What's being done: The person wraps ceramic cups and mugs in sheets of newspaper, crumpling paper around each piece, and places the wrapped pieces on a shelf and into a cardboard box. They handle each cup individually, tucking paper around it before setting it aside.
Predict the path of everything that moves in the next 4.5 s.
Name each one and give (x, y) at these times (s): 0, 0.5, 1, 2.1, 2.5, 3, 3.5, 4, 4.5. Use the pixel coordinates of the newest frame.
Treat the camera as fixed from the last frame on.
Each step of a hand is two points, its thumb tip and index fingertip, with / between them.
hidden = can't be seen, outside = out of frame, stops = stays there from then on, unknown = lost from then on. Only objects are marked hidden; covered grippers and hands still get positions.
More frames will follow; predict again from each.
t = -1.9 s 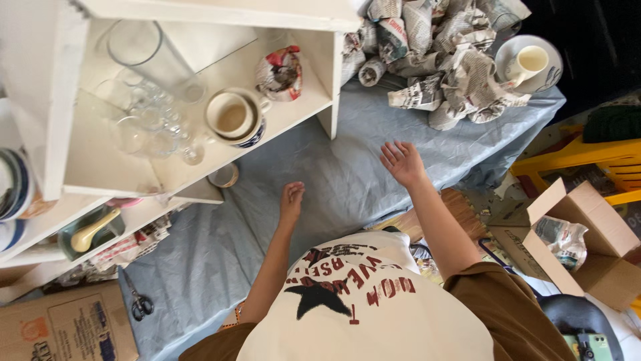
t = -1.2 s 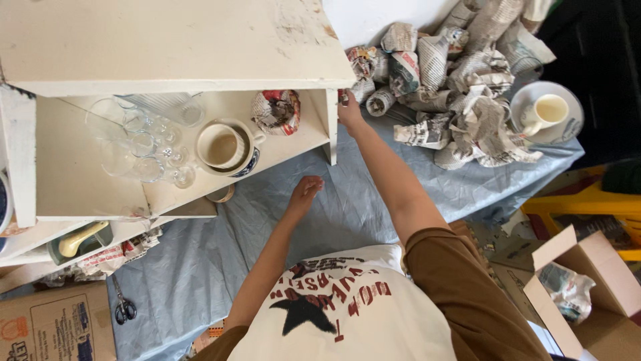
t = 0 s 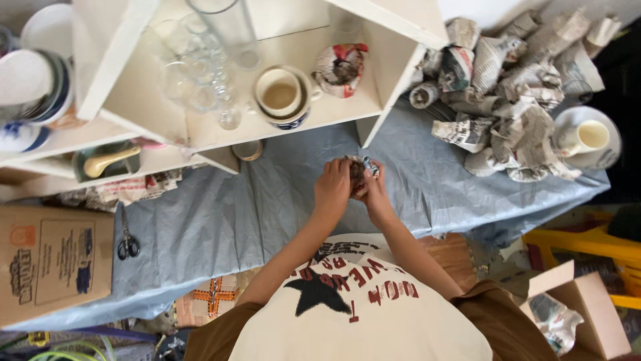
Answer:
small ceramic cup with green interior: hidden hidden hidden hidden hidden (302, 191) (304, 185) (315, 191) (329, 189)
newspaper wrapping sheet: (361, 175) (328, 172) (316, 166) (284, 176) (289, 191) (291, 193) (317, 176) (332, 168) (332, 176)
left hand: (347, 175)/(346, 163) (310, 165)/(310, 164) (277, 178)/(273, 169) (270, 183)/(285, 169) (272, 192)/(292, 174) (289, 192)/(300, 180) (286, 191)/(293, 180) (285, 190)/(300, 180) (311, 191)/(304, 180)
right hand: (370, 169)/(368, 160) (355, 155)/(326, 162) (335, 172)/(336, 161) (340, 217)/(342, 212) (316, 198)/(312, 186) (318, 186)/(318, 183) (340, 176)/(345, 171) (321, 184)/(316, 175) (329, 190)/(328, 175)

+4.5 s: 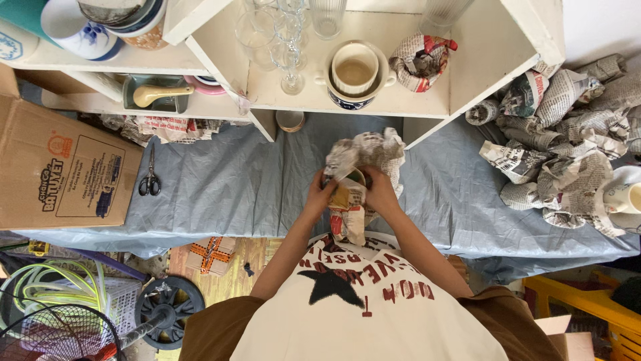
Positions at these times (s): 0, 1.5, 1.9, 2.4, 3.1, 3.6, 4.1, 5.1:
small ceramic cup with green interior: (353, 183) (331, 120) stops
newspaper wrapping sheet: (361, 170) (334, 177) (342, 173) (323, 176) (339, 175) (356, 171) (351, 179) (345, 179)
left hand: (335, 180)/(330, 166) (330, 191)/(313, 180) (310, 183)/(313, 183) (306, 190)/(287, 179) (315, 185)/(310, 184) (323, 178)/(315, 163) (320, 201)/(317, 193) (346, 197)/(325, 161)
right hand: (355, 183)/(357, 169) (341, 184)/(341, 177) (376, 174)/(378, 170) (341, 194)/(346, 164) (345, 213)/(332, 194) (358, 200)/(359, 180) (353, 180)/(359, 152) (353, 181)/(363, 151)

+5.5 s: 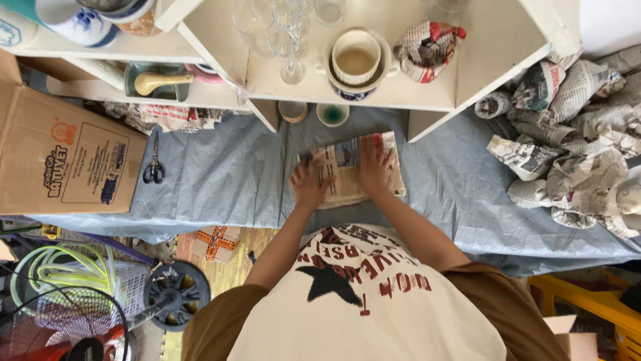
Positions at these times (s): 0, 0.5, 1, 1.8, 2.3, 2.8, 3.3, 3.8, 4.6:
newspaper wrapping sheet: (351, 168) (364, 167) (371, 169) (373, 176) (352, 149) (297, 156) (193, 174) (172, 157) (161, 178)
left hand: (337, 177)/(314, 154) (330, 179)/(319, 161) (347, 197)/(354, 175) (350, 175)/(333, 168) (324, 155)/(324, 159) (273, 167)/(291, 167) (204, 185)/(182, 147) (188, 172)/(161, 149) (169, 169)/(165, 160)
right hand: (356, 159)/(359, 133) (357, 225)/(344, 190) (377, 178)/(373, 168) (392, 169)/(411, 158) (380, 158)/(386, 153) (323, 162)/(324, 155) (235, 173)/(233, 162) (217, 160)/(217, 152) (205, 170)/(210, 158)

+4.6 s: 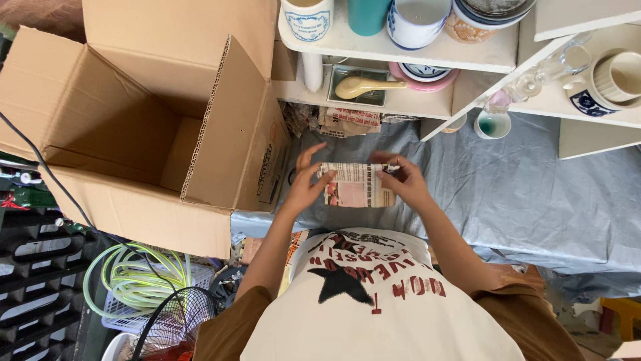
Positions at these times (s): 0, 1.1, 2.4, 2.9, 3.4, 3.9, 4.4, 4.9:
newspaper wrapping sheet: (358, 185) (351, 151) (351, 131) (350, 130) (347, 124) stops
left hand: (332, 175)/(331, 166) (341, 138)/(337, 124) (322, 98)/(327, 96) (312, 97)/(322, 92) (327, 143)/(336, 139) (412, 158)/(418, 159) (414, 170)/(419, 169) (474, 155)/(476, 147)
right hand: (376, 178)/(380, 166) (361, 158)/(364, 147) (385, 103)/(376, 103) (383, 97)/(372, 96) (412, 161)/(399, 157) (478, 113)/(499, 94) (464, 109)/(469, 99) (519, 173)/(522, 167)

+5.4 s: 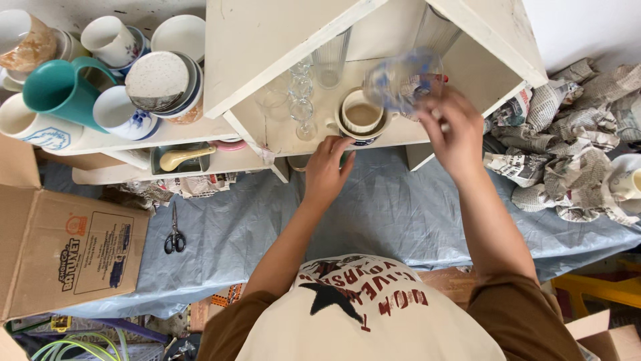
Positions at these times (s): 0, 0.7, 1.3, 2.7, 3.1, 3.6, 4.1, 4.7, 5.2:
clear glass with blue print: (403, 82) (373, 56) (364, 53) stops
tall smooth flared glass: hidden hidden hidden hidden (356, 159) (400, 186) (488, 220) (461, 155) (418, 58)
red-printed newspaper-wrapped bundle: (426, 92) (426, 92) (426, 92) (426, 92) (426, 92) (426, 92) (417, 97) (378, 188) (347, 196)
left hand: (353, 154)/(350, 139) (362, 140)/(355, 133) (359, 138)/(353, 127) (314, 202)/(309, 190) (313, 195)/(304, 182) (338, 195)/(340, 184) (419, 117)/(424, 105) (364, 208)/(369, 189) (339, 215)/(343, 195)
right hand: (417, 114)/(423, 108) (380, 70)/(385, 62) (368, 66)/(376, 48) (304, 134)/(316, 117) (341, 143)/(360, 143) (407, 198)/(433, 184) (473, 244)/(538, 217) (426, 178)/(491, 122) (396, 72)/(457, 23)

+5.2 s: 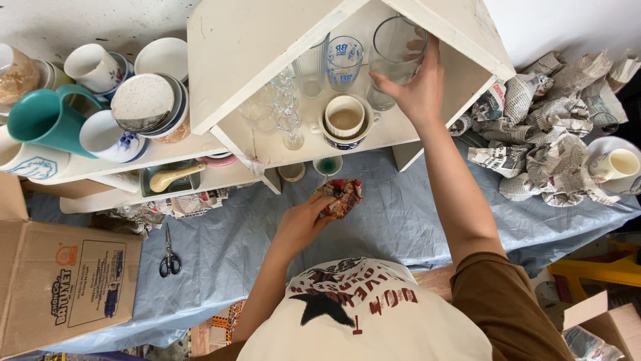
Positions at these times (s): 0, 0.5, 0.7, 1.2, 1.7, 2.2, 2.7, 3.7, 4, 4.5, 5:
tall ribbed glass: hidden hidden hidden (404, 65) (409, 78) (421, 70) (430, 86) (420, 77) (426, 83) (431, 86) (450, 74)
red-printed newspaper-wrapped bundle: (339, 199) (352, 197) (349, 200) (363, 180) (392, 155) (399, 149) (399, 159) (407, 155) stops
left hand: (333, 219)/(334, 199) (342, 218)/(344, 199) (341, 219)/(341, 200) (353, 200)/(352, 177) (384, 168)/(376, 112) (392, 153)/(364, 95) (397, 154)/(365, 98) (415, 145)/(374, 98) (409, 148)/(380, 103) (406, 161)/(392, 117) (406, 164)/(395, 122)
right hand: (374, 77)/(426, 28) (397, 74)/(424, 50) (411, 59)/(431, 32) (411, 51)/(423, 29) (413, 60)/(418, 37) (416, 74)/(421, 54) (424, 97)/(428, 83) (414, 88)/(419, 73) (421, 93)/(425, 75) (428, 105)/(442, 84) (402, 48)/(395, 25)

